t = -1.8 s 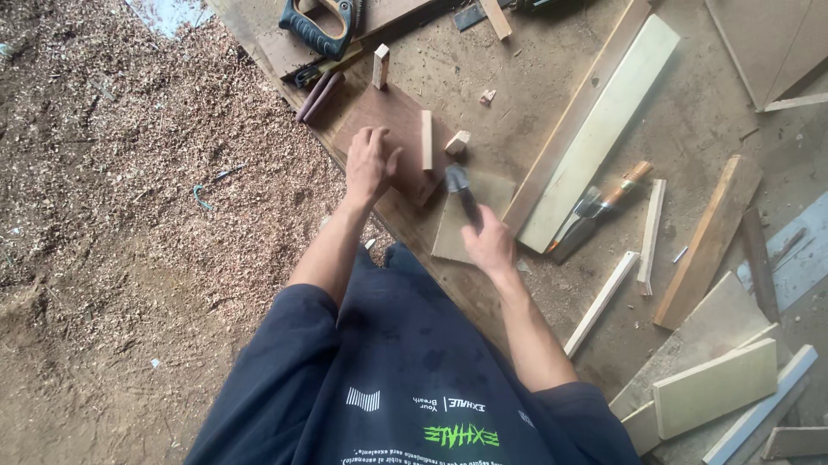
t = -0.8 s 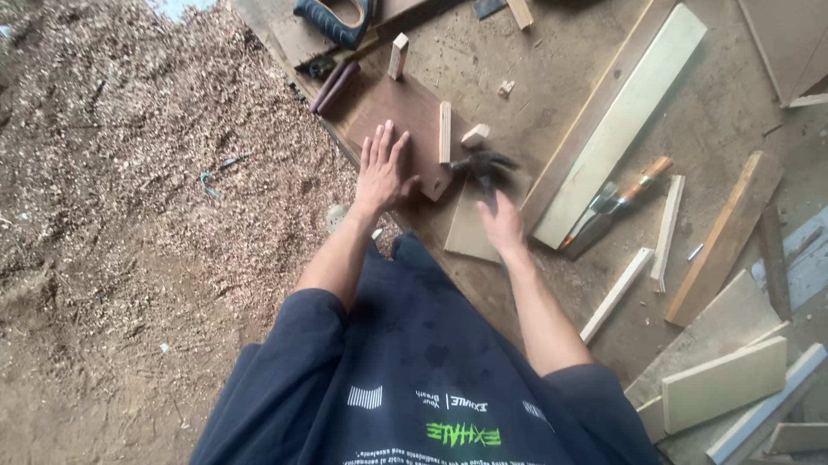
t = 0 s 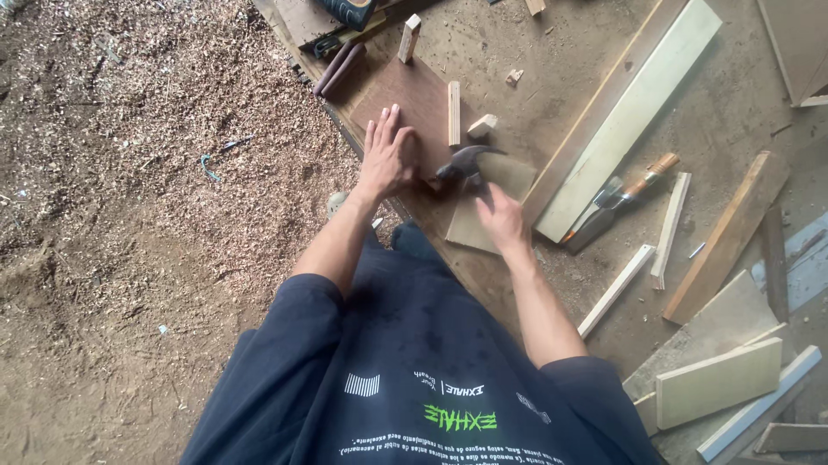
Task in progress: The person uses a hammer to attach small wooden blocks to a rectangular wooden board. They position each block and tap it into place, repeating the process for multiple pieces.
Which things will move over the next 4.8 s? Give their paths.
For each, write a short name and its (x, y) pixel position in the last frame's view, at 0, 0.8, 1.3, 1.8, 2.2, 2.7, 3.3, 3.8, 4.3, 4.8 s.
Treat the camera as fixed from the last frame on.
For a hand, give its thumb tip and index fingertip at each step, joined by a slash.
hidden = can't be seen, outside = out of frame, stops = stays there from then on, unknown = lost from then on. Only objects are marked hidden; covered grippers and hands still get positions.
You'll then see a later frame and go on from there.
claw hammer with black handle: (492, 208) (490, 211) (483, 222) (461, 242) (447, 245) (462, 237) (544, 213) (560, 205) (568, 200) (541, 201)
reddish-brown board with attached legs: (411, 124) (402, 114) (394, 110) (401, 114) (409, 106) (412, 90) (427, 90) (434, 86) stops
small light wooden block: (454, 114) (454, 114) (454, 114) (454, 114) (454, 114) (454, 49) (481, 50) (496, 39) (503, 27) (505, 23)
left hand: (415, 161)/(414, 129) (424, 182)/(414, 161) (388, 149)/(416, 125) (390, 149)/(418, 126) (400, 147)/(425, 133) (419, 124)/(437, 104) (424, 119)/(443, 102) (432, 117)/(445, 100) (429, 112)/(450, 95) (436, 110)/(452, 93)
right hand: (478, 202)/(486, 185) (477, 201)/(492, 185) (472, 217)/(482, 201) (450, 227)/(473, 211) (438, 232)/(460, 233) (452, 226)/(469, 221) (509, 187)/(525, 182) (526, 183)/(546, 175) (543, 172)/(555, 160) (497, 178)/(517, 165)

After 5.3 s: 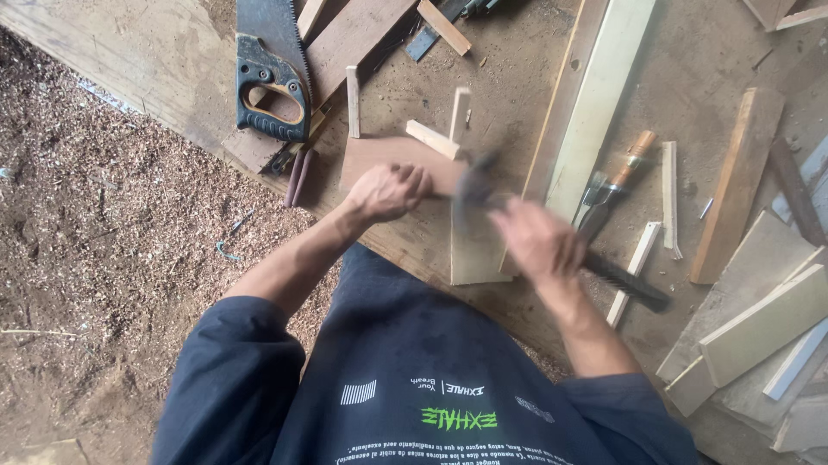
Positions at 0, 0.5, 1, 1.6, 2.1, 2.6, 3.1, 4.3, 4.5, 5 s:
claw hammer with black handle: (546, 240) (534, 212) (508, 201) (536, 166) (546, 203) (576, 164) (560, 162) (492, 126) (504, 117) (552, 136)
reddish-brown board with attached legs: (405, 168) (393, 171) (390, 169) (391, 168) (391, 165) (391, 167) (390, 166) (387, 164) (391, 164) (395, 165)
right hand: (500, 219)/(519, 207) (515, 205)/(526, 182) (475, 188)/(479, 163) (490, 161)/(484, 167) (507, 183)/(502, 167) (526, 179)/(526, 180) (516, 192)/(524, 196) (479, 181)/(472, 170) (501, 181)/(485, 168) (520, 195)/(508, 186)

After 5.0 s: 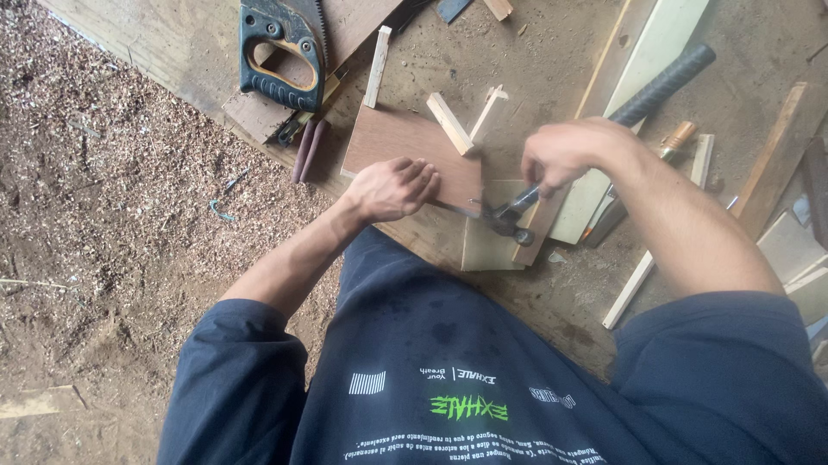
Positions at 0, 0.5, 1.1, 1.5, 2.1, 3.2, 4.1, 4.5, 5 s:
claw hammer with black handle: (590, 139) (585, 172) (485, 121) (493, 131) (532, 133) (529, 126) (467, 125) (453, 124) (464, 133)
right hand: (549, 201)/(535, 189) (538, 212)/(525, 197) (482, 179)/(471, 160) (498, 176)/(489, 167) (493, 181)/(503, 184) (509, 159)/(525, 176) (471, 169)/(489, 159) (465, 174)/(488, 167) (463, 182)/(486, 175)

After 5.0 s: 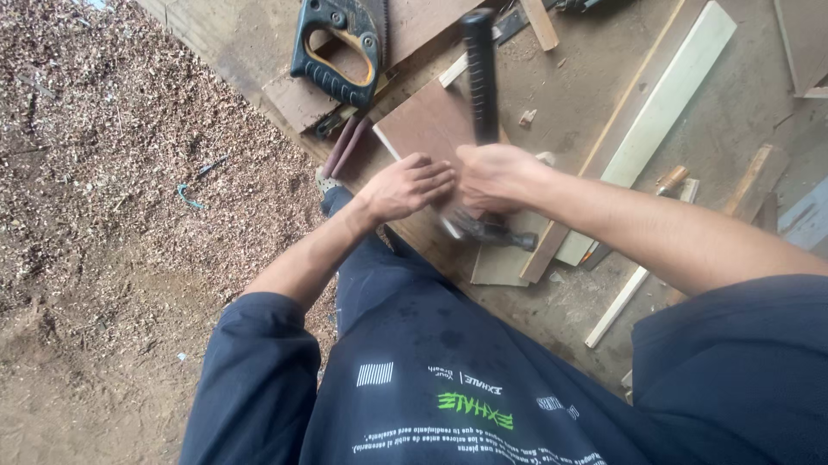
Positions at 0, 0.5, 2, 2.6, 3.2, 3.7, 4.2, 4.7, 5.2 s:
claw hammer with black handle: (488, 145) (537, 204) (438, 282) (429, 286) (439, 286) (423, 291) (425, 288) (422, 292) (421, 284)
reddish-brown board with attached legs: (433, 151) (441, 166) (397, 158) (392, 156) (393, 159) (390, 161) (392, 160) (388, 162) (392, 154)
left hand: (428, 191)/(450, 178) (425, 189)/(447, 178) (415, 195)/(432, 162) (411, 194)/(424, 164) stops
right hand: (480, 191)/(504, 187) (506, 227)/(517, 231) (437, 269)/(454, 258) (427, 270)/(444, 262) (437, 268)/(449, 259) (422, 269)/(425, 263) (422, 269)/(437, 264) (421, 270)/(419, 269) (417, 267)/(418, 261)

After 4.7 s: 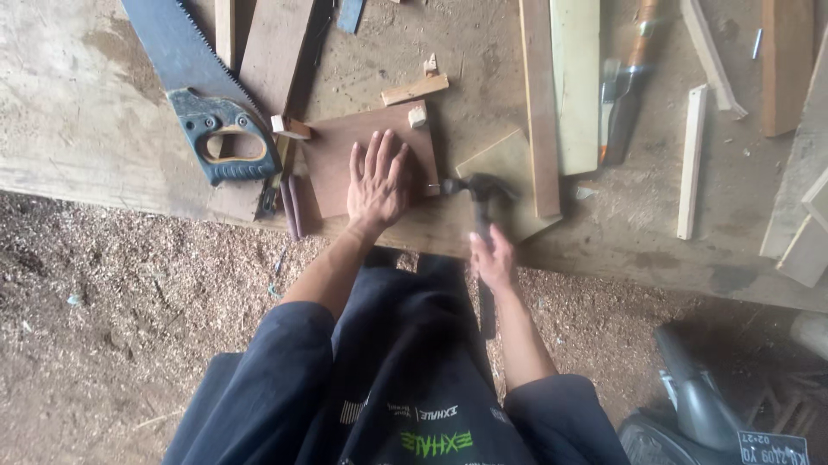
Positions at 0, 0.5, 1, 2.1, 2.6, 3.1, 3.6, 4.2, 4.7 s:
claw hammer with black handle: (484, 249) (479, 242) (497, 236) (473, 252) (482, 249) (497, 263) (508, 260) (560, 179) (553, 151)
reddish-brown board with attached legs: (370, 159) (369, 150) (369, 151) (368, 149) (367, 149) (357, 140) (367, 136) (380, 128) (416, 114)
left hand: (405, 174)/(404, 138) (404, 172)/(401, 137) (401, 169)/(402, 136) (394, 171)/(401, 136) (417, 174)/(402, 132) (415, 178)/(401, 144) (402, 181)/(384, 131) (400, 116)/(397, 108) (429, 92)/(424, 81)
right hand: (471, 230)/(470, 230) (465, 229)/(466, 222) (482, 221)/(487, 212) (462, 241)/(477, 229) (471, 236)/(488, 218) (486, 252)/(500, 240) (498, 252)/(514, 236) (546, 175)/(558, 162) (535, 147)/(551, 123)

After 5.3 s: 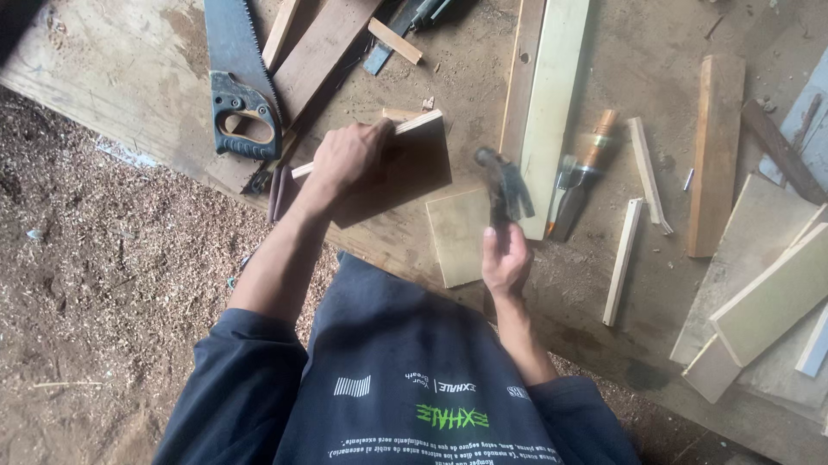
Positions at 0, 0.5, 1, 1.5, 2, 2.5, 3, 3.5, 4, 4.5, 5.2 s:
claw hammer with black handle: (499, 235) (496, 218) (482, 223) (475, 214) (475, 212) (472, 217) (493, 234) (514, 230) (513, 234) (543, 243) (477, 238)
reddish-brown board with attached legs: (382, 168) (385, 208) (397, 225) (404, 225) (409, 225) (409, 226) (395, 211) (374, 196) (366, 212) (422, 225) (380, 222)
left hand: (384, 133)/(381, 132) (390, 176)/(379, 163) (401, 193)/(392, 177) (421, 193)/(409, 174) (416, 194)/(404, 168) (414, 192)/(400, 174) (400, 171)/(383, 165) (363, 170)/(353, 135) (358, 183)/(359, 184) (431, 259)/(417, 208) (353, 237)/(348, 192)
right hand: (491, 230)/(502, 223) (482, 208)/(503, 187) (471, 211)/(489, 191) (461, 208)/(474, 182) (460, 208)/(472, 180) (463, 214)/(470, 184) (478, 230)/(486, 200) (498, 222)/(511, 195) (500, 228)/(511, 201) (529, 232)/(542, 213) (462, 230)/(466, 223)

